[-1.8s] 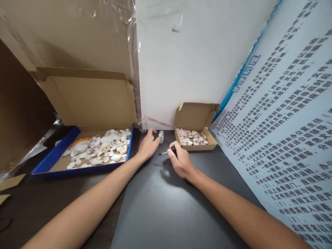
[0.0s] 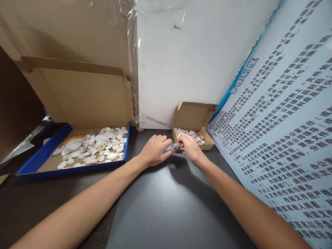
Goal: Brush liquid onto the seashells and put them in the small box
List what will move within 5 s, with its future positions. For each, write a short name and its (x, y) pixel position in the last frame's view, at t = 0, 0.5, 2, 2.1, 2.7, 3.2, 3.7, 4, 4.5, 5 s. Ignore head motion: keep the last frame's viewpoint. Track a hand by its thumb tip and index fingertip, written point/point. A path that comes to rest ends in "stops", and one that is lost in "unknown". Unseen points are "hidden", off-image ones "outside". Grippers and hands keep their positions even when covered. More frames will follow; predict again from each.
brush with black cap handle: (180, 145) hidden (182, 139) (182, 139) (180, 140) (176, 142) (165, 152) (163, 152) (164, 151) (163, 155)
small clear glass bottle: (173, 147) (170, 145) (170, 144) (170, 144) (159, 136) stops
left hand: (174, 151)/(169, 149) (174, 148)/(167, 147) (172, 148)/(168, 146) (172, 148)/(168, 146) (163, 139)/(161, 138) (159, 143)/(157, 134) (154, 155)/(152, 148) stops

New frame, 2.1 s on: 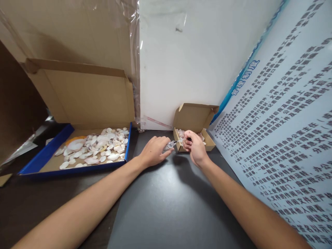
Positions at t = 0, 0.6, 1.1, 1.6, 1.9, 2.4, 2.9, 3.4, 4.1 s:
brush with black cap handle: (184, 140) (181, 141) (177, 143) (166, 153) (164, 153) (165, 152) (165, 156) stops
small clear glass bottle: (171, 145) (161, 137) stops
left hand: (173, 149)/(169, 147) (164, 140)/(162, 139) (160, 144)/(158, 135) (155, 156)/(153, 149) (155, 156)/(152, 150) stops
right hand: (185, 134)/(187, 139) (183, 136)/(186, 140) (179, 138)/(181, 143) (168, 150)/(168, 153) (165, 151)/(165, 154) (166, 151)/(166, 153) (163, 156)/(163, 157) stops

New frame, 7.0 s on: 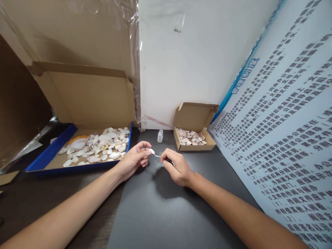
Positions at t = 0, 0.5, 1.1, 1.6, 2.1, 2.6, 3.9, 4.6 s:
left hand: (154, 151)/(150, 147) (154, 151)/(151, 148) (155, 154)/(153, 148) (156, 156)/(154, 149) (156, 157)/(154, 150) (158, 158)/(155, 150) stops

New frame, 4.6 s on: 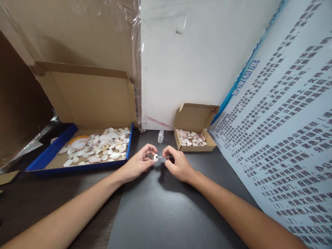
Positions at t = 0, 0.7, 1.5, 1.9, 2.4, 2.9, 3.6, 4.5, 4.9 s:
small white seashell: (156, 158) (156, 157) (157, 158) (157, 160) (158, 163) (156, 164) stops
left hand: (158, 160)/(157, 153) (158, 160)/(156, 153) (159, 160)/(157, 154) (159, 161)/(158, 154) (160, 165)/(161, 157) (158, 170)/(163, 159) (155, 173)/(164, 159) stops
right hand: (167, 162)/(164, 159) (164, 154)/(163, 158) (163, 155)/(162, 159) (165, 154)/(163, 159) (167, 157)/(164, 160) stops

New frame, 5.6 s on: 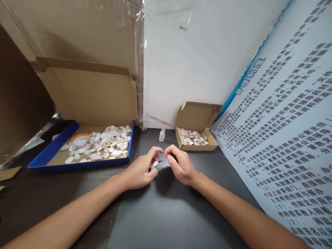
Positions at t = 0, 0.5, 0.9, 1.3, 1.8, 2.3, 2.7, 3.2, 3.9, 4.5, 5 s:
left hand: (154, 169)/(163, 156) (156, 164)/(162, 153) (156, 163)/(161, 152) (154, 163)/(158, 151) (154, 162)/(157, 150) (153, 163)/(157, 151) (153, 162)/(157, 151) (154, 162)/(157, 151) (155, 163)/(158, 151) (154, 164)/(159, 153) (153, 166)/(159, 154)

